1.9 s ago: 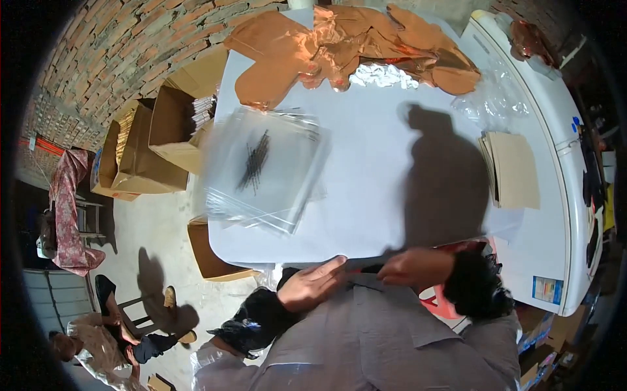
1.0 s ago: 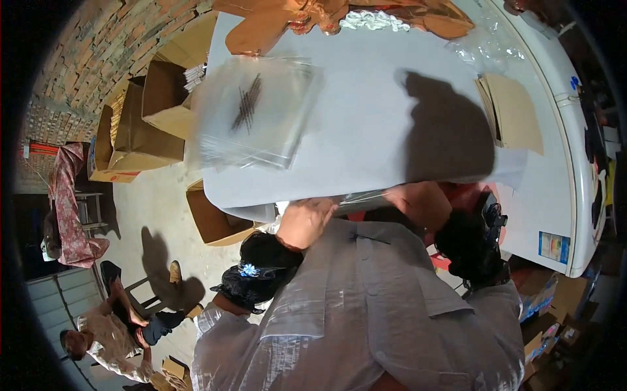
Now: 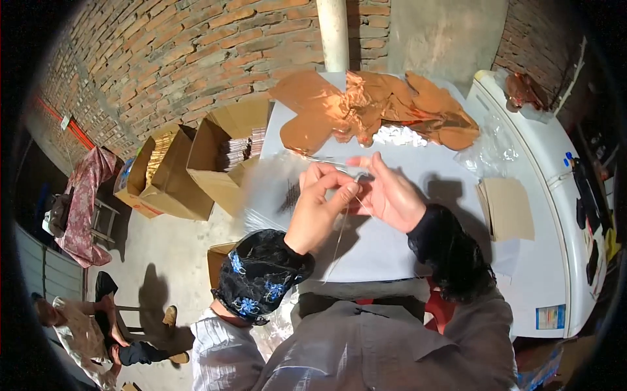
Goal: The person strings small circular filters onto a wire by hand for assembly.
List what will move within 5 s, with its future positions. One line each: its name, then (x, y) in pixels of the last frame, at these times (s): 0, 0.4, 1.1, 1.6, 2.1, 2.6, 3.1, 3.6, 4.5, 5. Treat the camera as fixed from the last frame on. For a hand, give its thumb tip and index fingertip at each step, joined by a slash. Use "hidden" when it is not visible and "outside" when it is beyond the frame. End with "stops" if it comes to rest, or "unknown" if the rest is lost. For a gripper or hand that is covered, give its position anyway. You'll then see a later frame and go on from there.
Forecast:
thin white ribbon: (354, 186) (358, 186) (361, 187) (373, 187) (363, 183) (352, 187) (346, 187) (337, 178) (331, 169) (339, 162)
left hand: (354, 188)/(354, 189) (318, 176)/(319, 174) (350, 191)/(366, 196) (358, 180)/(357, 162) (341, 193)/(345, 205) (339, 177)/(349, 179) (338, 176)/(351, 178) (336, 180)/(342, 173) (321, 181)/(334, 167) (315, 161)/(344, 156)
right hand: (376, 157)/(352, 169) (366, 185)/(365, 193) (366, 170)/(354, 150) (365, 165)/(356, 151) (374, 165)/(365, 156) (358, 189)/(354, 192) (360, 203)/(359, 214) (369, 201)/(364, 211) (347, 206)/(347, 212) (360, 177)/(359, 179)

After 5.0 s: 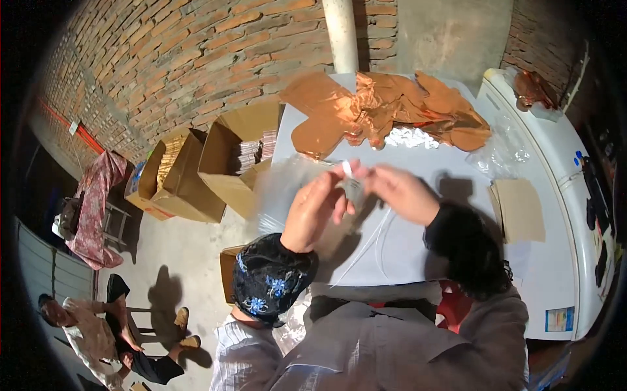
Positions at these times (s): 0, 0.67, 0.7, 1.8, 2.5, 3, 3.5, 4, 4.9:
thin white ribbon: (348, 170) (359, 162) (365, 175) (364, 176) (365, 200) (363, 210) (367, 207) (367, 206) (372, 214)
left hand: (324, 171)/(353, 164) (339, 157)/(360, 169) (344, 164)/(358, 177) (344, 171)/(369, 172) (361, 204)/(371, 202) (358, 211)/(369, 216) (364, 210)/(369, 214) (361, 209)/(366, 211) (367, 211)/(370, 213)
right hand: (370, 184)/(369, 186) (376, 169)/(373, 174) (377, 165)/(374, 171) (376, 205)/(375, 206) (374, 201)/(376, 198) (371, 204)/(365, 206) (373, 211)/(373, 210) (372, 215)/(372, 205) (376, 217)/(374, 210)

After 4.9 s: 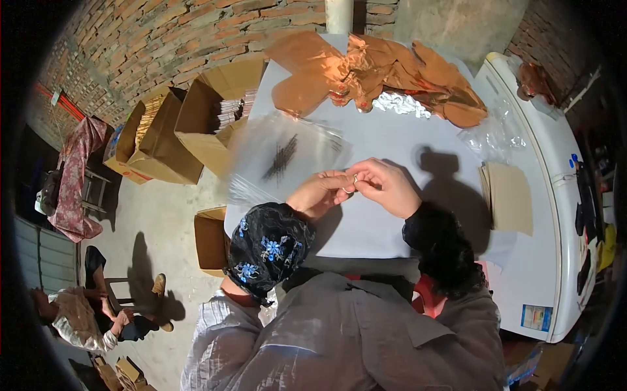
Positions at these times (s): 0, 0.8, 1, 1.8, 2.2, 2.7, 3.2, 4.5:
thin white ribbon: (355, 181) (375, 171) (372, 159) (372, 165) hidden hidden hidden hidden
left hand: (350, 177)/(352, 179) (364, 182)/(375, 175) (364, 167)/(365, 151) (349, 179)/(357, 174) (359, 146)/(372, 135) (297, 178)/(315, 159) (327, 273)/(343, 263) (359, 214)/(375, 206)
right hand: (359, 184)/(357, 177) (379, 168)/(377, 172) (381, 160)/(383, 163) (378, 165)/(375, 165) (396, 113)/(398, 115) (399, 102)/(402, 100) (409, 216)/(402, 217) (405, 231)/(394, 225)

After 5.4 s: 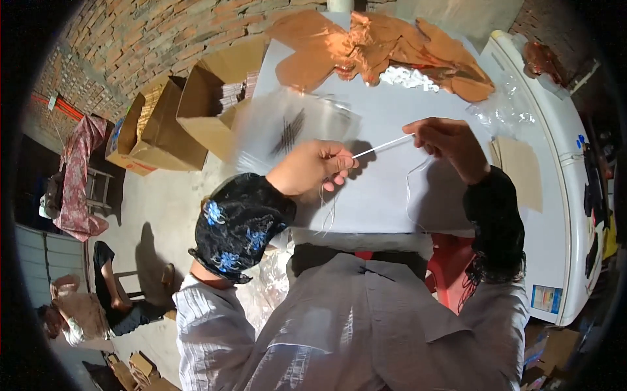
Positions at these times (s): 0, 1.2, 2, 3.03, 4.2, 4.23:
thin white ribbon: (381, 148) (389, 135) (380, 218) (410, 106) (363, 141) (366, 138)
thin white ribbon strand: (381, 149) (363, 182) (365, 225) stops
left hand: (351, 160)/(354, 170) (381, 111)/(385, 117) (358, 207)/(365, 200) (388, 73)/(381, 79) (354, 126)/(367, 139) (349, 122)/(364, 136)
right hand: (420, 131)/(408, 134) (436, 176)/(426, 158) (416, 203)/(411, 188) (422, 88)/(406, 98) (376, 114)/(377, 123) (374, 116)/(375, 126)

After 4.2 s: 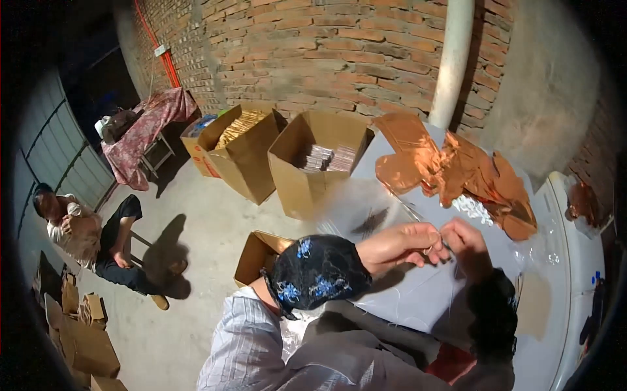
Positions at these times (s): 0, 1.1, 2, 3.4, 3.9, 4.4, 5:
thin white ribbon: (437, 246) (448, 212) (457, 196) (445, 231) (440, 203) (441, 229) (444, 242)
left hand: (434, 233)/(439, 245) (440, 217)/(451, 213) (440, 189)/(455, 214) (436, 199)/(449, 228) (427, 191)/(444, 215) (430, 202)/(450, 231) (435, 220)/(449, 243)
right hand: (447, 232)/(443, 240) (454, 253)/(442, 260) (453, 235)/(447, 242) (458, 231)/(455, 233) (435, 248)/(431, 252) (456, 237)/(452, 239) (450, 241)/(449, 245)

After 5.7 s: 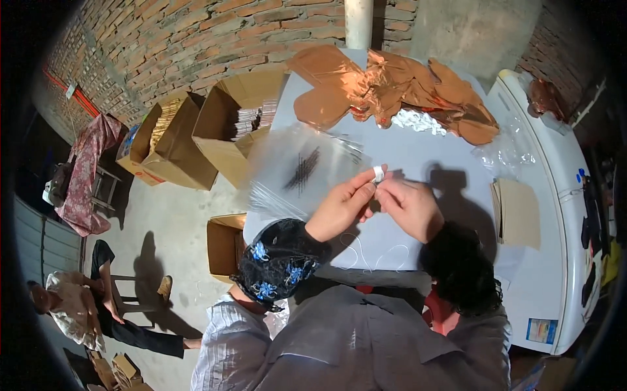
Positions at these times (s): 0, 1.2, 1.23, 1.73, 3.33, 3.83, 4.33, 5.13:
thin white ribbon: (378, 175) (375, 251) (375, 252) (377, 237) (390, 195) (390, 201) (389, 221) (410, 160)
left hand: (373, 184)/(386, 174) (375, 251)/(385, 252) (374, 252)/(384, 253) (376, 230)/(377, 227) (359, 184)/(379, 175) (385, 199)/(387, 205) (374, 225)/(376, 223) (407, 154)/(408, 160)
right hand: (382, 193)/(385, 195) (382, 255)/(380, 246) (379, 257)/(378, 247) (386, 234)/(391, 228) (402, 204)/(396, 191) (396, 209)/(393, 201) (393, 225)/(390, 228) (415, 160)/(418, 157)

